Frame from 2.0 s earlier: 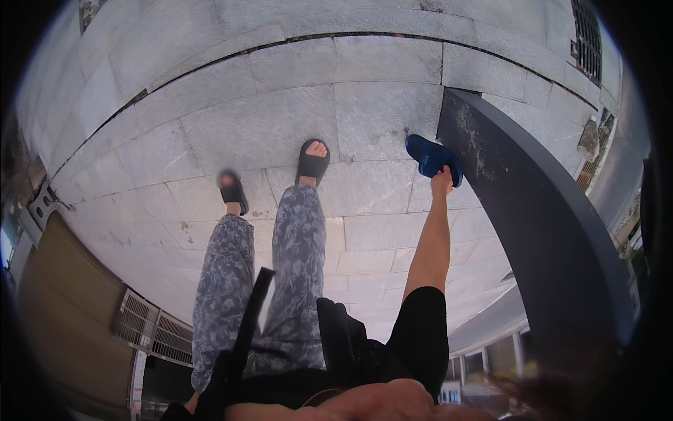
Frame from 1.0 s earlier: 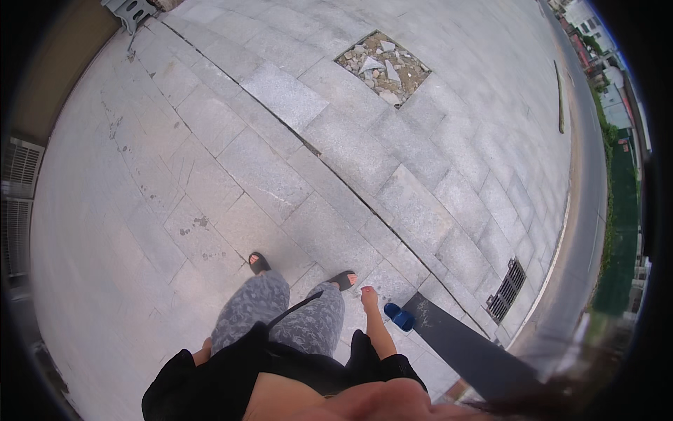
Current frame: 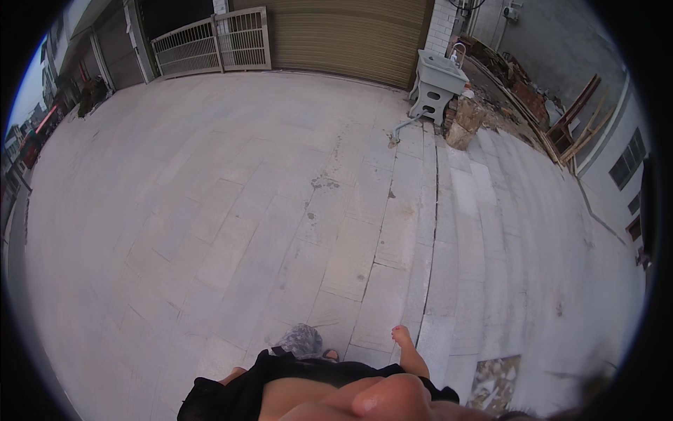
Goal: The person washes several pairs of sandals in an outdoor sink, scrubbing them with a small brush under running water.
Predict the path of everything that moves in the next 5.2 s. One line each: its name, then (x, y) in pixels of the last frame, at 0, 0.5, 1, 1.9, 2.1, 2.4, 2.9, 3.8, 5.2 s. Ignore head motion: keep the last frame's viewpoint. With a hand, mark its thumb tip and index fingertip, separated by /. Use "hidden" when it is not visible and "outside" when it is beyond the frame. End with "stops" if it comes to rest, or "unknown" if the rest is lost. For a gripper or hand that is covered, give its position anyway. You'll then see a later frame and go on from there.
blue slide sandal: hidden hidden hidden (443, 80) (443, 80) (443, 80) (443, 84) (438, 65) (435, 62)
steel wool scrubber: hidden hidden hidden (432, 59) (432, 59) (432, 59) (432, 59) (430, 55) (449, 68)
left hand: (246, 372)/(245, 373) (268, 251)/(267, 252) (300, 176)/(299, 178) (353, 89)/(354, 90) (342, 100)/(342, 101) (350, 89)/(350, 91) (405, 57)/(407, 57) (428, 59)/(429, 59) (430, 65)/(436, 64)
right hand: (392, 329)/(391, 330) (393, 275)/(396, 275) (394, 193)/(395, 196) (406, 143)/(406, 144) (421, 98)/(419, 99) (433, 71)/(432, 73) (444, 86)/(445, 90) (436, 67)/(439, 69) (449, 69)/(452, 72)

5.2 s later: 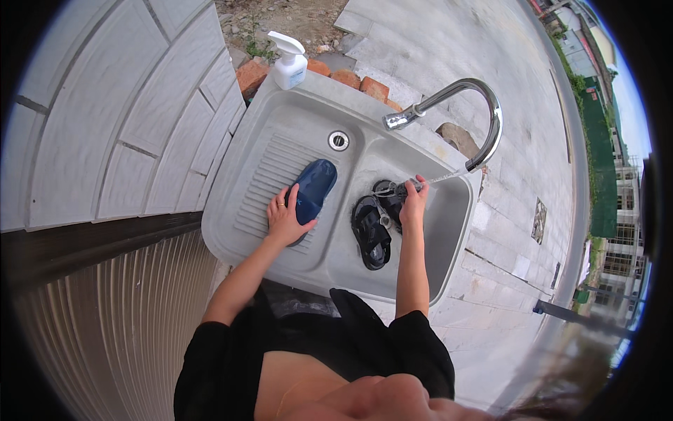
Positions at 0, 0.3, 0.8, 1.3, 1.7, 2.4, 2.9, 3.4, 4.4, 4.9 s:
steel wool scrubber: (411, 187) (483, 168) (430, 118) (325, 173) (311, 177) (327, 181) (329, 194) (326, 179) (337, 166) (325, 194)
chrome gooseneck faucet spout: (484, 92) (481, 91) (447, 91) (450, 85) stops
left hand: (314, 223)/(295, 185) (315, 223)/(298, 184) (321, 211)/(302, 176) (320, 214)/(308, 183) (319, 213)/(309, 190) (309, 215)/(314, 194) (308, 215)/(309, 194) (312, 216)/(312, 194) (314, 215)/(313, 192) (311, 214)/(298, 171)
right hand: (406, 183)/(415, 177) (477, 168)/(487, 144) (424, 118)/(431, 112) (318, 175)/(329, 165) (312, 169)/(319, 170) (327, 186)/(332, 177) (331, 195)/(329, 191) (331, 185)/(326, 180) (338, 169)/(337, 163) (332, 196)/(328, 190)

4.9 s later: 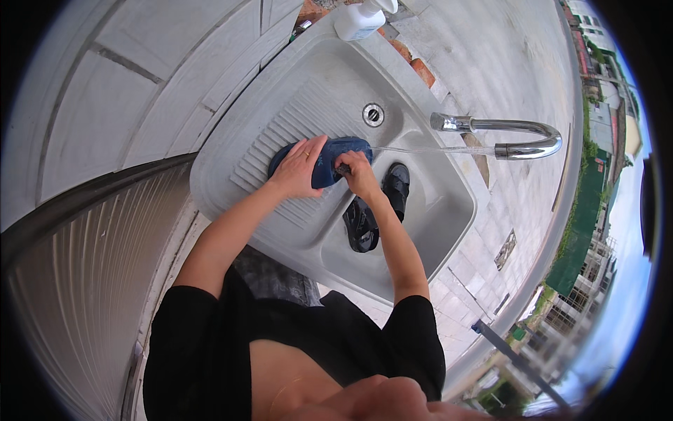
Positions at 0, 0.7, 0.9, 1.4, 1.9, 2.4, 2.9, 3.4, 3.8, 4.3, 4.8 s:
blue slide sandal: (321, 164) (326, 165) (326, 164) (327, 164) (329, 163) (332, 164) (314, 156) (306, 156) (305, 147) (313, 165) (317, 158)
steel wool scrubber: (344, 168) (343, 160) (361, 156) (340, 151) (367, 151) (384, 143) (328, 160) (330, 137) (331, 125) (353, 165) (356, 144)
left hand: (321, 186)/(325, 135) (322, 186)/(326, 132) (321, 187)/(325, 133) (321, 187)/(324, 133) (317, 189)/(321, 135) (320, 187)/(333, 148) (309, 168)/(314, 143) (291, 168)/(300, 151) (288, 159)/(297, 140) (318, 175)/(335, 132) (329, 166)/(343, 122)
right hand: (347, 171)/(346, 164) (336, 160)/(339, 152) (356, 160)/(357, 154) (334, 150)/(340, 145) (367, 155)/(365, 149) (381, 142)/(384, 139) (325, 156)/(330, 157) (329, 128)/(329, 136) (342, 116)/(341, 120) (359, 160)/(356, 166) (356, 135)/(361, 138)

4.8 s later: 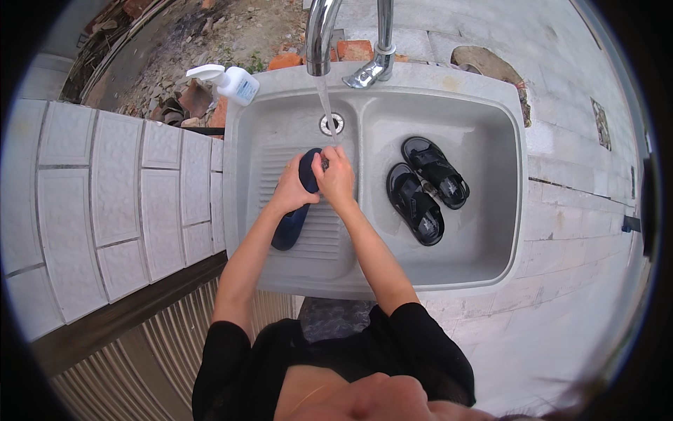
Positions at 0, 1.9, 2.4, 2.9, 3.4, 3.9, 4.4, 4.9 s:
blue slide sandal: (297, 200) (291, 153) (291, 146) (303, 150) (297, 150) (302, 155) (287, 172) (290, 204)
steel wool scrubber: (324, 163) hidden (310, 151) (334, 138) (336, 158) (336, 126) (336, 143) (337, 158)
left hand: (319, 196)/(304, 156) (304, 182)/(310, 179) (305, 150)/(317, 151) (312, 150)/(322, 148) (310, 152)/(320, 149) (347, 191)/(342, 196) (324, 178)/(311, 136) (335, 202)/(331, 174)
right hand: (316, 158)/(324, 155) (290, 190)/(299, 190) (299, 144)/(311, 146) (326, 128)/(336, 133) (333, 151)/(338, 157) (325, 127)/(335, 125) (326, 143)/(331, 151) (327, 153)/(340, 161)

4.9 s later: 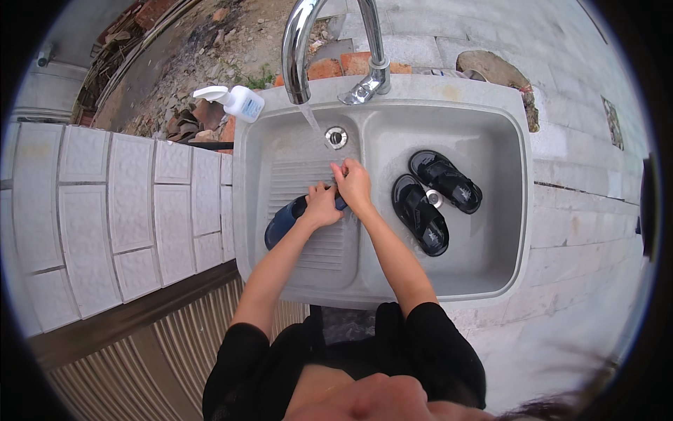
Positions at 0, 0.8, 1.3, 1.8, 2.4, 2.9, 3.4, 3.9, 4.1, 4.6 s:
blue slide sandal: (298, 216) (312, 202) (318, 202) (326, 194) (322, 190) (320, 189) (313, 205) (316, 207) (320, 203) (324, 202)
steel wool scrubber: (342, 172) (361, 171) (371, 183) (329, 196) (345, 160) (332, 160) (329, 197) (310, 188) (351, 170) (357, 168)
left hand: (341, 214)/(338, 187) (325, 219)/(351, 186) (336, 220)/(329, 213) (317, 176)/(332, 174) (299, 172)/(313, 169) (308, 175)/(312, 174) (308, 182)/(335, 180) (291, 186)/(331, 177) (289, 186)/(336, 177) (310, 177)/(340, 175)
right hand: (332, 166)/(345, 175) (355, 163)/(361, 172) (371, 165)/(371, 175) (319, 188)/(327, 190) (343, 142)/(348, 150) (328, 146)/(335, 154) (324, 197)/(330, 187) (315, 171)/(322, 172) (344, 160)/(350, 160) (354, 161)/(363, 159)

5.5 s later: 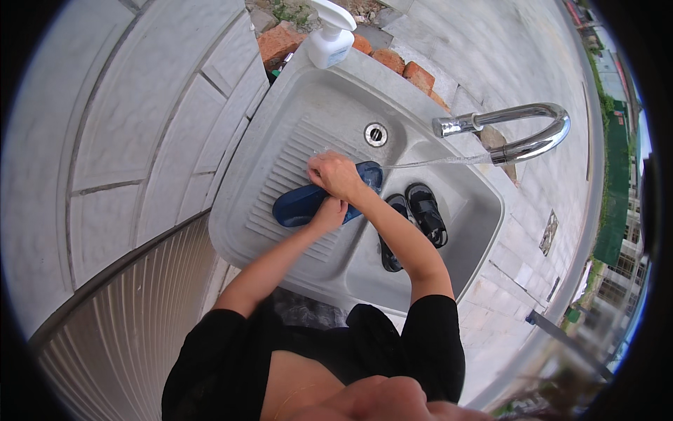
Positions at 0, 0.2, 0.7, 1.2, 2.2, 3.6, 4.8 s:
blue slide sandal: (321, 197) (331, 194) (325, 196) (327, 198) (301, 196) (305, 192) (307, 194)
steel wool scrubber: (317, 162) (386, 173) (356, 166) (332, 170) (341, 161) (346, 158) (348, 171)
left hand: (347, 201)/(346, 197) (351, 198)/(353, 191) (347, 198)/(352, 184) (350, 200)/(352, 185) (337, 199)/(336, 167) (333, 192)/(333, 188) (332, 190)/(333, 188)
right hand: (323, 159)/(329, 160) (382, 162)/(386, 163) (352, 160)/(358, 163) (337, 167)/(342, 167) (340, 164)/(346, 151) (346, 159)/(348, 154) (352, 179)/(344, 171)

